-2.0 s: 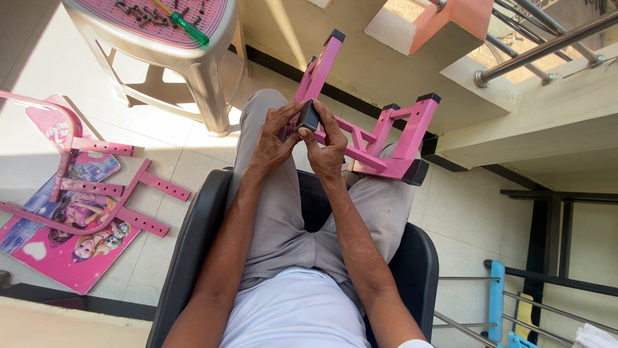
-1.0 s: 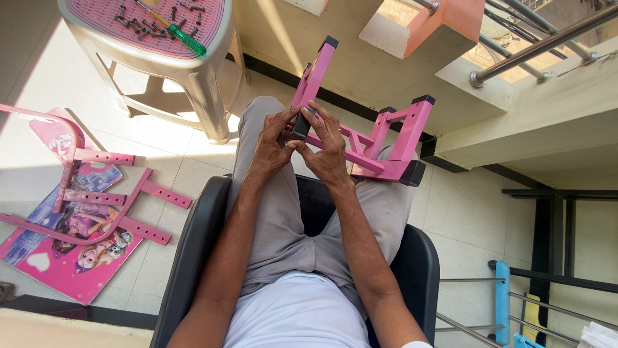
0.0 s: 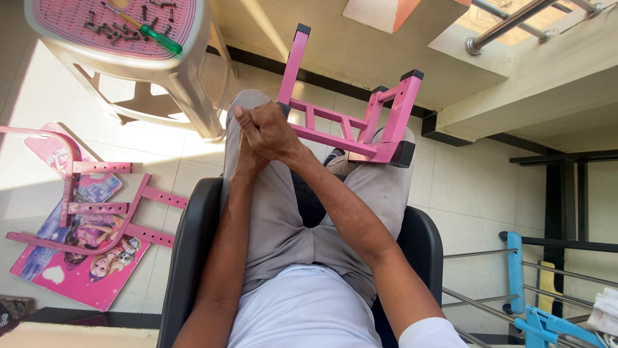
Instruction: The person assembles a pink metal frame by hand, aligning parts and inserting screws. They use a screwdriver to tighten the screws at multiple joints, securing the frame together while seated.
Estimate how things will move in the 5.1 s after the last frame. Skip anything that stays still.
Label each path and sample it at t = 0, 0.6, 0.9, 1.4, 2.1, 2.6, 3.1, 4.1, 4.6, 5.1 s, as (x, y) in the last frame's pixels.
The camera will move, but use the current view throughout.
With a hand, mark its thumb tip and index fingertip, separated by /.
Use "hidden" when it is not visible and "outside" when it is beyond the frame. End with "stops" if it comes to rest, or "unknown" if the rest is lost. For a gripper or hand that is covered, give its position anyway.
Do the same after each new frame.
pink metal base frame with black end caps: (344, 128) (353, 126) (344, 126) (368, 89) (371, 129) (346, 138) (352, 149) (349, 149) (394, 159) (406, 163)
left hand: (282, 127)/(270, 109) (268, 119)/(282, 100) (306, 81)/(300, 83) (298, 85)/(302, 64) (324, 73)/(307, 65) (310, 85)/(307, 94) (323, 94)/(323, 105) (332, 82)/(337, 86) (378, 109)/(358, 116) (203, 123)/(196, 124)
right hand: (234, 110)/(259, 133) (470, 118)/(448, 127) (408, 109)/(401, 113) (397, 132)/(414, 116) (330, 128)/(360, 107) (296, 126)/(325, 117) (292, 131)/(320, 120) (386, 168)/(389, 168) (424, 190)/(416, 204) (447, 197)/(435, 204)

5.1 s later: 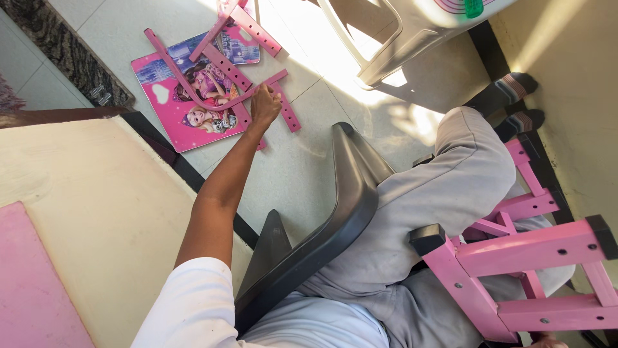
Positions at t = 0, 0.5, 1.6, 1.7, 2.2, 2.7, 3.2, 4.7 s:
pink metal base frame with black end caps: (512, 246) (492, 267) (500, 258) (501, 259) (512, 274) (537, 296) (519, 308) outside
curved pink bar with two perforated posts: (232, 103) (199, 135) (106, 113) (92, 113) (70, 109) (72, 109) (73, 109) (140, 94)
left hand: (286, 79)/(277, 76) (261, 97)/(258, 111) (210, 154)/(196, 146) (201, 154)/(183, 140) (193, 158)/(157, 133) (200, 172)/(170, 147) (208, 180)/(164, 153) outside
right hand: (550, 334)/(519, 313) (548, 327)/(511, 302) (536, 274)/(557, 262) (534, 274)/(554, 261) (540, 285)/(561, 268) (580, 317)/(597, 302) (562, 329)/(585, 312) outside

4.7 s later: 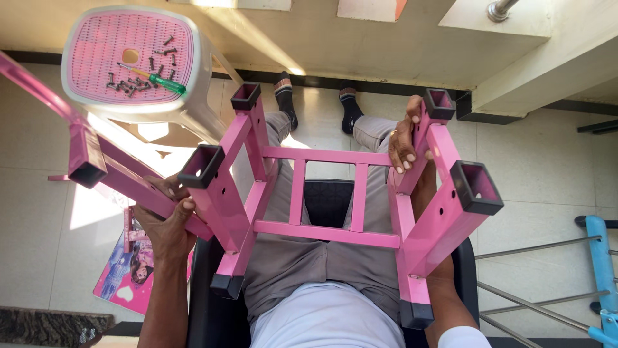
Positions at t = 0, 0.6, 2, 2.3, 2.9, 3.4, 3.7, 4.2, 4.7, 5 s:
pink metal base frame with black end caps: (333, 193) (344, 168) (322, 140) (311, 144) (342, 158) (351, 157) (351, 163) (345, 150) stops
curved pink bar with two perforated posts: (101, 155) (237, 129) (276, 101) (288, 98) (270, 76) (280, 77) (270, 60) (383, 38) (383, 36) (375, 44)
left hand: (191, 201)/(175, 199) (270, 208)/(281, 170) (364, 148)/(339, 135) (370, 150)/(351, 138) (340, 137)/(328, 124) (338, 147)/(324, 134) (357, 134)/(329, 127) (417, 139)/(408, 105) (386, 139)/(374, 136) (340, 76)/(328, 78)
right hand: (412, 159)/(396, 124) (412, 95)/(396, 67) (342, 185)/(347, 181) (351, 178)/(357, 182) (382, 160)/(388, 174) (383, 167)/(390, 172) (392, 163)/(401, 150) (445, 102)/(430, 90) (453, 75)/(437, 79) (445, 74)/(430, 84)

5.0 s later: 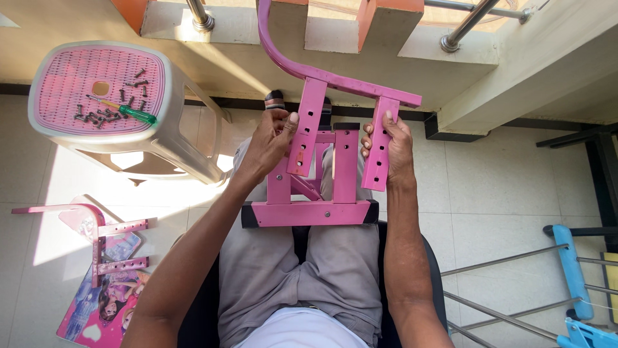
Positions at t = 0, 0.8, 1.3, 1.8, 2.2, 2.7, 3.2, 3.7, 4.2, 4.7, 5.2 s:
curved pink bar with two perforated posts: (326, 85) (288, 69) (282, 73) (278, 75) (278, 76) (281, 73) (278, 76) (280, 77) (283, 82) stops
left hand: (295, 115)/(286, 116) (290, 86)/(283, 75) (284, 90)/(277, 76) (280, 91)/(272, 79) (281, 88)/(275, 78) (282, 87)/(276, 78) (282, 103)/(277, 94) (280, 100)/(278, 93) (280, 106)/(278, 97) (279, 111)/(276, 102) (275, 112)/(276, 103)
right hand: (391, 111)/(380, 119) (359, 51)/(351, 60) (352, 53)/(341, 55) (347, 56)/(339, 58) (349, 63)/(339, 61) (351, 78)/(341, 82) (350, 85)/(339, 88) (352, 88)/(340, 90) (352, 104)/(341, 104) stops

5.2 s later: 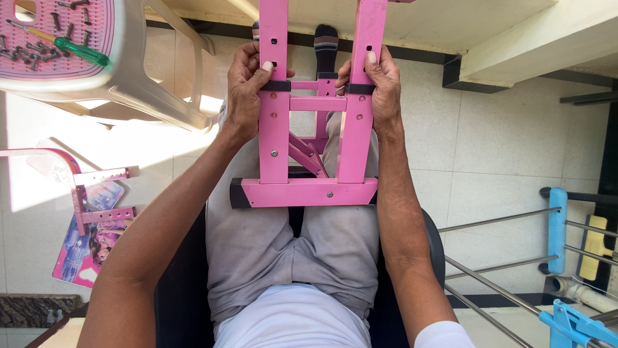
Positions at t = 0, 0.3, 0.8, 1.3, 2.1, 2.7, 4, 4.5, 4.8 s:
curved pink bar with two perforated posts: (274, 17) (272, 20) (271, 20) (271, 21) (272, 20) (271, 22) (269, 24) (269, 29) (271, 29)
left hand: (267, 62)/(269, 46) (256, 49)/(285, 51) (256, 51)/(281, 63) (256, 53)/(280, 66) (258, 57)/(282, 67) (257, 55)/(278, 69) (255, 52)/(278, 64) (254, 51)/(277, 56) (253, 53)/(276, 62)
right hand: (372, 54)/(356, 48) (369, 55)/(352, 50) (369, 56)/(352, 53) (368, 60)/(352, 55) (368, 63)/(353, 57) (366, 64)/(352, 61) (365, 63)/(351, 61) (382, 61)/(351, 61) (385, 59)/(350, 62)

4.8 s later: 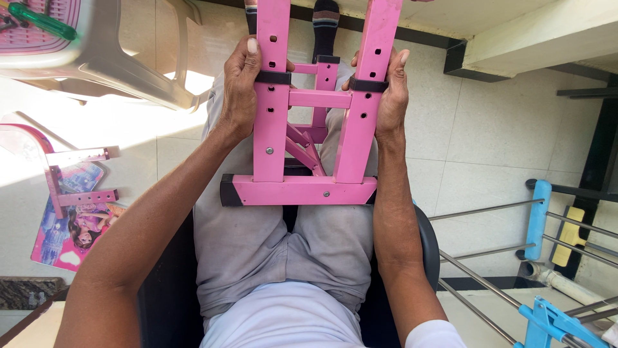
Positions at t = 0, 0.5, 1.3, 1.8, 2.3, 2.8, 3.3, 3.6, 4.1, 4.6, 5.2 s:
pink metal base frame with black end caps: (303, 149) (307, 142) (322, 110) (311, 120) (303, 126) (301, 127) (302, 128) (302, 128) (300, 129) (300, 131) (301, 155)
curved pink bar with two perforated posts: (274, 15) outside outside outside outside outside outside outside outside outside outside
left hand: (253, 44)/(278, 53) (259, 40)/(276, 63) (255, 37)/(274, 45) (254, 38)/(274, 55) (253, 46)/(269, 70) (260, 42)/(276, 56) (261, 42)/(272, 67) (267, 47)/(275, 63) (268, 46)/(277, 63) (268, 44)/(280, 64) (235, 71)/(266, 90)
right hand: (404, 60)/(363, 57) (401, 51)/(364, 45) (403, 48)/(380, 32) (404, 59)/(373, 46) (397, 62)/(370, 52) (385, 61)/(361, 58) (382, 63)/(363, 56) (382, 64)/(363, 58) (382, 62)/(362, 59) (381, 63)/(362, 60) (419, 114)/(399, 90)

